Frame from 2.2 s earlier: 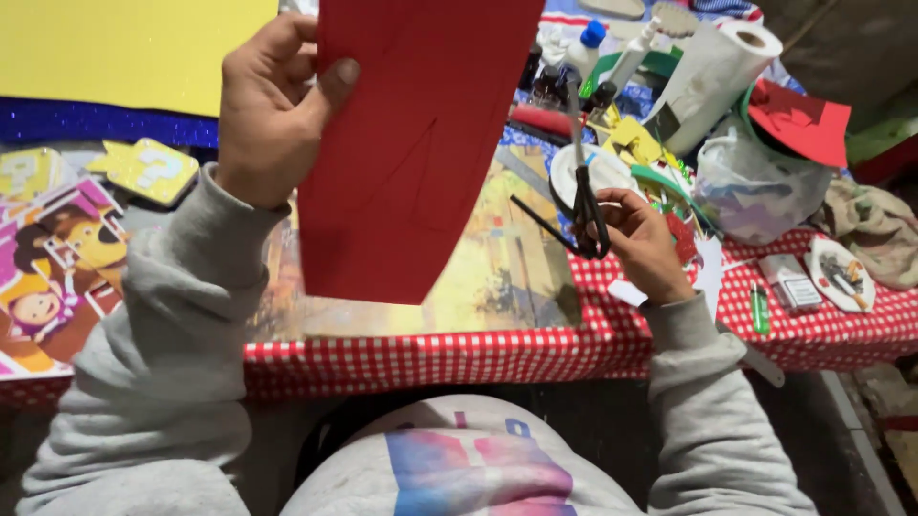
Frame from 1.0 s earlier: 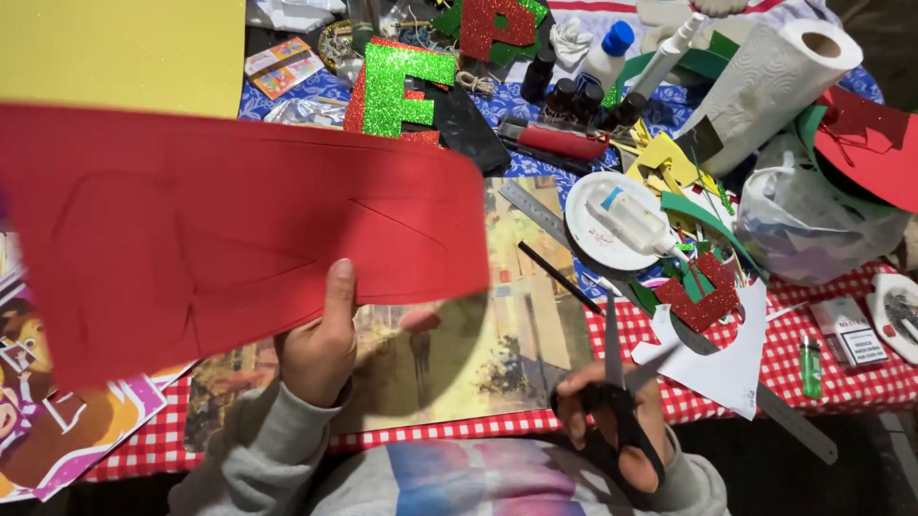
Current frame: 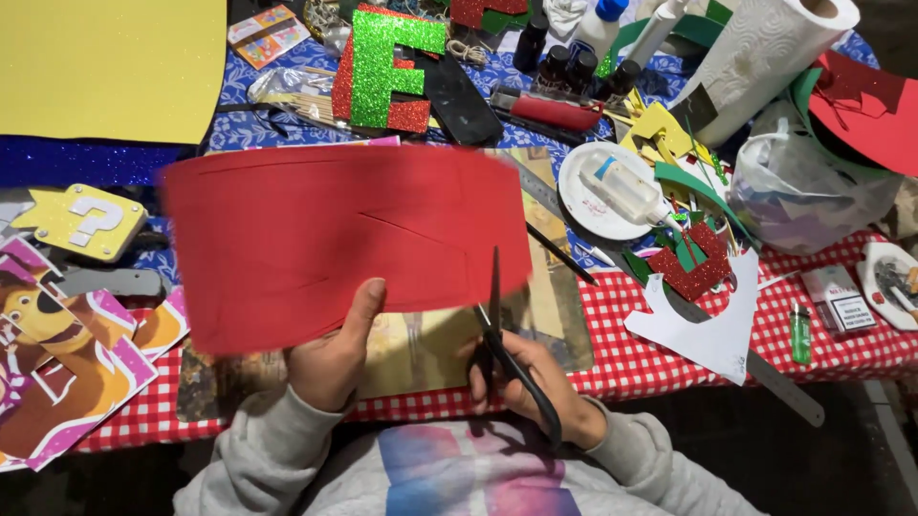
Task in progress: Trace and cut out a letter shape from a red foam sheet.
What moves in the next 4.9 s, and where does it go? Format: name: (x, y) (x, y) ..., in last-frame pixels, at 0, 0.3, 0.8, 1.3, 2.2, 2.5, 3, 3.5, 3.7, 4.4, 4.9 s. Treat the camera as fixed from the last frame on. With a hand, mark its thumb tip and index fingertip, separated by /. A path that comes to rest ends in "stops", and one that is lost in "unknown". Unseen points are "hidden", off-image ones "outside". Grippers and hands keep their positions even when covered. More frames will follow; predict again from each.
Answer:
red foam sheet with traced letter: (344, 247) (288, 252) (314, 241) (308, 239) (331, 238) (344, 247) (344, 265) (353, 275) (356, 275) (328, 276) (319, 278)
black-handled scissors: (493, 337) (481, 329) (484, 332) (481, 329) (483, 331) (484, 336) (493, 336) (501, 326) (502, 326) (494, 335) (510, 312)
left hand: (384, 290)/(380, 279) (382, 287)/(370, 268) (379, 291)/(360, 269) (381, 291)/(360, 268) (381, 294)/(358, 265) (385, 298)/(363, 269) (394, 307)/(374, 276) (402, 316)/(382, 281) (403, 320)/(387, 290) (391, 317)/(382, 294) (376, 328)/(374, 317)
right hand: (511, 394)/(465, 361) (500, 390)/(446, 351) (499, 400)/(447, 350) (493, 398)/(449, 351) (463, 389)/(458, 365) (456, 383)/(459, 371) (463, 371)/(462, 373) (470, 365)/(460, 350) (473, 364)/(461, 343) (478, 382)/(467, 374) (503, 373)/(485, 367)

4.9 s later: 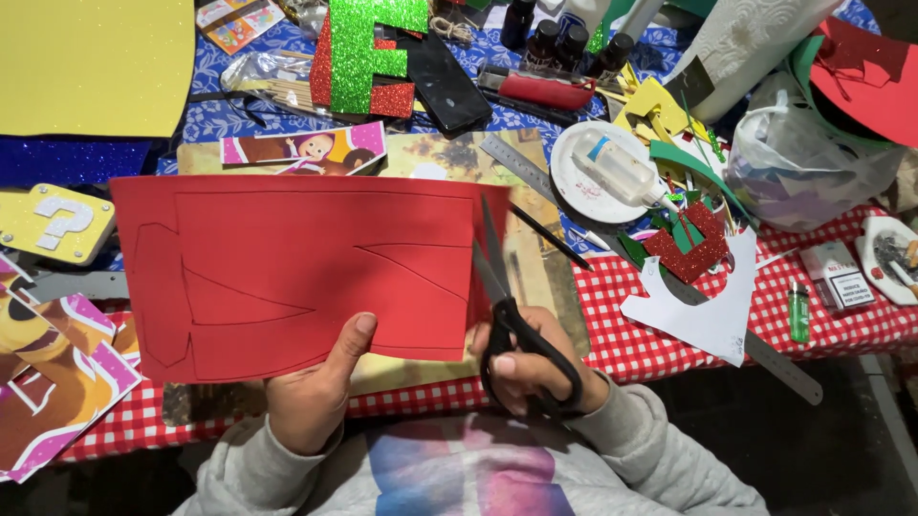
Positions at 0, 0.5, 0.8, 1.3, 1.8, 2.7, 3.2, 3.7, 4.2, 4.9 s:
red foam sheet with traced letter: (304, 272) (330, 285) (340, 285) (340, 288) (172, 259) (143, 278) (183, 267) (251, 213) (342, 177) (285, 125)
black-handled scissors: (503, 301) (489, 291) (490, 287) (494, 285) (619, 257) (600, 194) (578, 222) (556, 252) (533, 282) (488, 310)
small red foam offcut: hidden hidden hidden hidden (459, 256) (517, 210) (621, 152) (829, 36) stops
left hand: (366, 322)/(363, 311) (385, 333)/(387, 317) (385, 333)/(387, 321) (387, 334)/(388, 326) (267, 300)/(234, 279) (246, 305)/(220, 288) (278, 298)/(254, 274) (314, 295)/(308, 281) (333, 246)/(233, 136) (293, 223)/(215, 121)
right hand: (498, 364)/(480, 358) (458, 334)/(450, 324) (461, 329)/(450, 320) (461, 323)/(455, 317) (582, 314)/(584, 271) (601, 230)/(593, 175) unknown

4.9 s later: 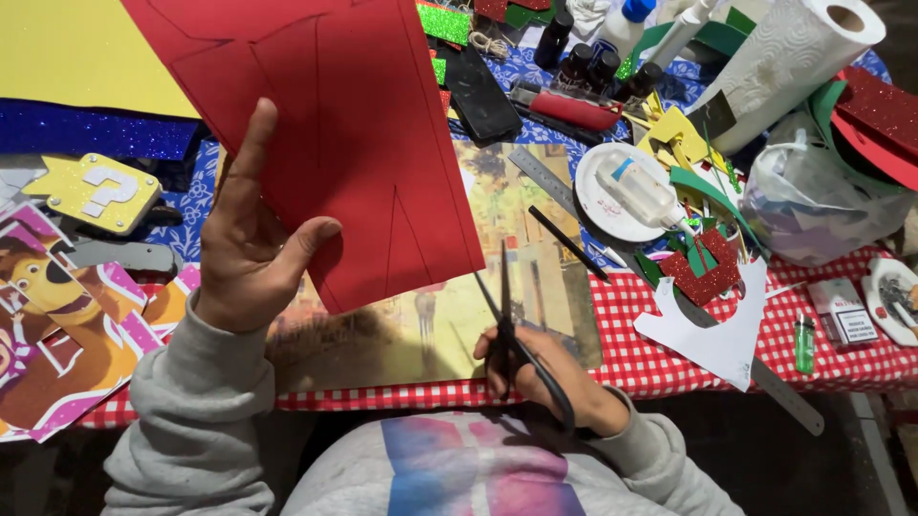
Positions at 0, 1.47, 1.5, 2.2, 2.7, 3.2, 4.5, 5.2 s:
red foam sheet with traced letter: (337, 129) (349, 130) (349, 130) (351, 132) (351, 133) (342, 133) (384, 166) (400, 187)
black-handled scissors: (506, 324) (480, 307) (480, 307) (481, 306) (479, 307) (479, 308) (496, 317) (503, 314)
left hand: (331, 223)/(274, 119) (353, 246)/(286, 119) (353, 247)/(286, 119) (354, 248)/(290, 118) (353, 248)/(290, 119) (348, 246)/(280, 123) (367, 293)/(317, 170) (386, 308)/(342, 183)
right hand: (527, 374)/(480, 344) (487, 367)/(461, 341) (486, 367)/(461, 341) (486, 365)/(460, 339) (485, 366)/(460, 340) (467, 359)/(464, 346) (470, 354)/(466, 353) (478, 360)/(466, 346)

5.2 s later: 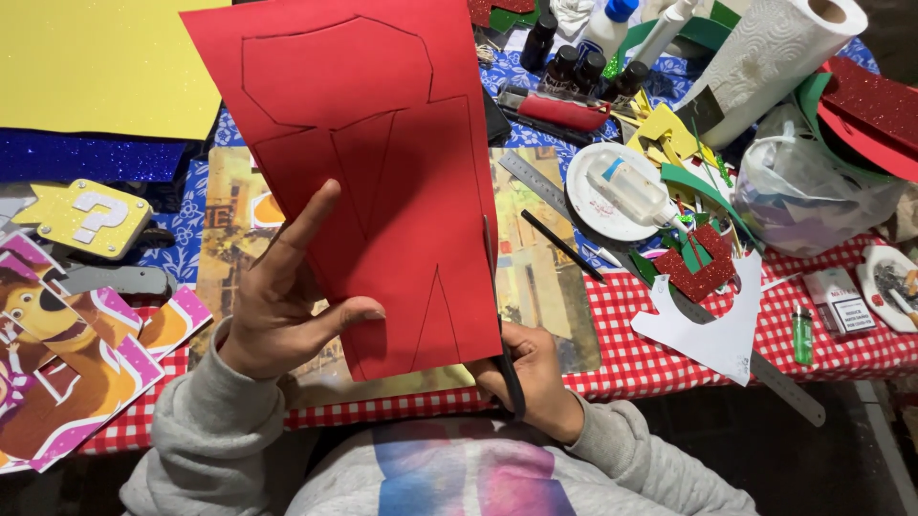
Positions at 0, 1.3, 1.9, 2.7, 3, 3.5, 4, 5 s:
red foam sheet with traced letter: (384, 193) (415, 212) (432, 228) (440, 243) (446, 251) (457, 266) (459, 265) (381, 261)
black-handled scissors: (498, 315) (514, 308) (522, 305) (532, 293) (536, 291) (543, 292) (541, 292) (527, 312)
left hand: (377, 315)/(326, 192) (395, 338)/(365, 216) (398, 347)/(373, 238) (405, 363)/(377, 262) (408, 363)/(383, 264) (417, 370)/(411, 253) (418, 369)/(411, 250) (332, 306)/(387, 227)
right hand: (475, 363)/(462, 350) (475, 354)/(469, 336) (473, 359)/(472, 326) (485, 345)/(483, 324) (490, 338)/(486, 314) (501, 330)/(497, 324) (497, 333)/(494, 321) (529, 366)/(522, 354)

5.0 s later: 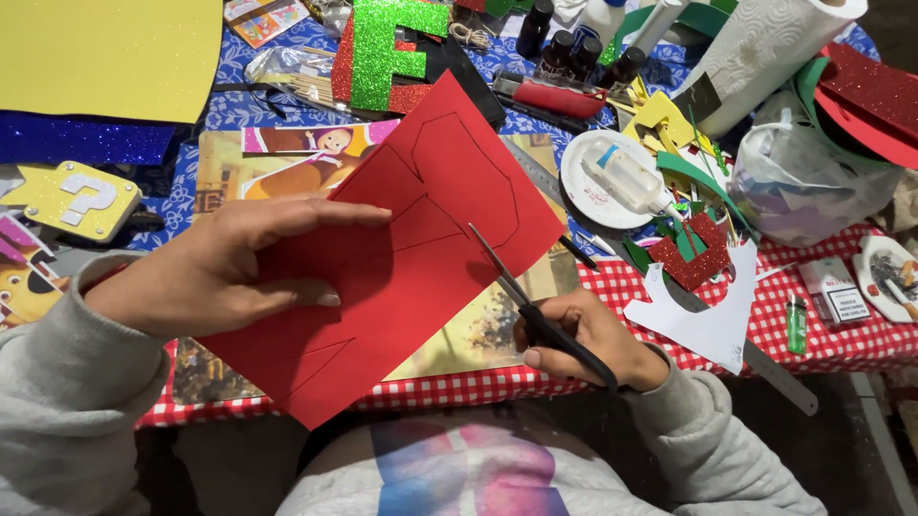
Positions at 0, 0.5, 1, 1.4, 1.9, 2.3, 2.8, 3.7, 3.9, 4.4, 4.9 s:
red foam sheet with traced letter: (380, 255) (384, 258) (382, 259) (379, 260) (374, 261) (372, 263) (373, 266) (386, 281) (386, 287) (369, 286) (364, 285)
black-handled scissors: (526, 307) (524, 305) (521, 304) (519, 301) (517, 301) (516, 303) (516, 304) (513, 311) (508, 315) (502, 315) (498, 315)
left hand: (331, 301)/(385, 221) (338, 299)/(388, 223) (339, 300)/(389, 223) (336, 298)/(387, 221) (333, 298)/(384, 221) (332, 300)/(383, 221) (334, 302)/(385, 222) (342, 316)/(386, 236) (338, 326)/(378, 241) (326, 322)/(382, 244) (324, 322)/(376, 246)
right hand: (529, 361)/(522, 349) (528, 361)/(517, 342) (525, 358)/(513, 343) (520, 353)/(515, 342) (521, 353)/(516, 344) (521, 354)/(516, 345) (525, 356)/(513, 347) (515, 370)/(510, 363) (510, 375)/(501, 370) (516, 370)/(509, 363) (512, 367)/(501, 360)

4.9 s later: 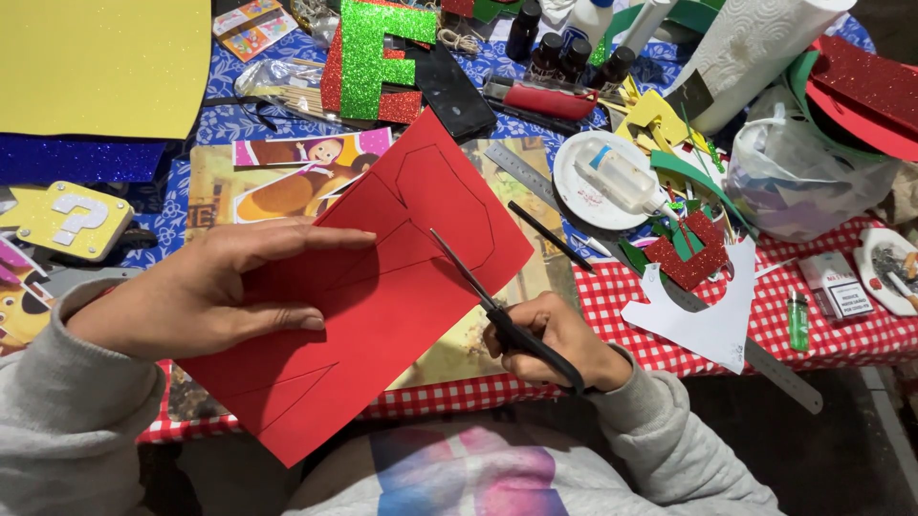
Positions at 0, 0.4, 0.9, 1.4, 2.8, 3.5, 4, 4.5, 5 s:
red foam sheet with traced letter: (359, 287) (375, 288) (469, 290) (466, 305) (469, 303) (435, 240) (398, 247) (414, 291) (410, 270)
black-handled scissors: (495, 312) (501, 311) (544, 301) (495, 233) (489, 229) (517, 226) (511, 319) (552, 320) (533, 318)
left hand: (319, 324)/(369, 247) (332, 330)/(372, 244) (426, 334)/(427, 257) (391, 293)/(338, 210) (424, 269)/(417, 246) (397, 227)/(394, 204) (379, 224)/(383, 202) (401, 244)/(406, 232) (392, 232)/(397, 222)
right hand: (510, 364)/(499, 358) (510, 366)/(495, 355) (523, 325)/(489, 310) (533, 334)/(504, 322) (515, 321)/(502, 312) (506, 332)/(496, 326) (512, 373)/(506, 360) (558, 378)/(544, 372) (532, 374)/(520, 367)

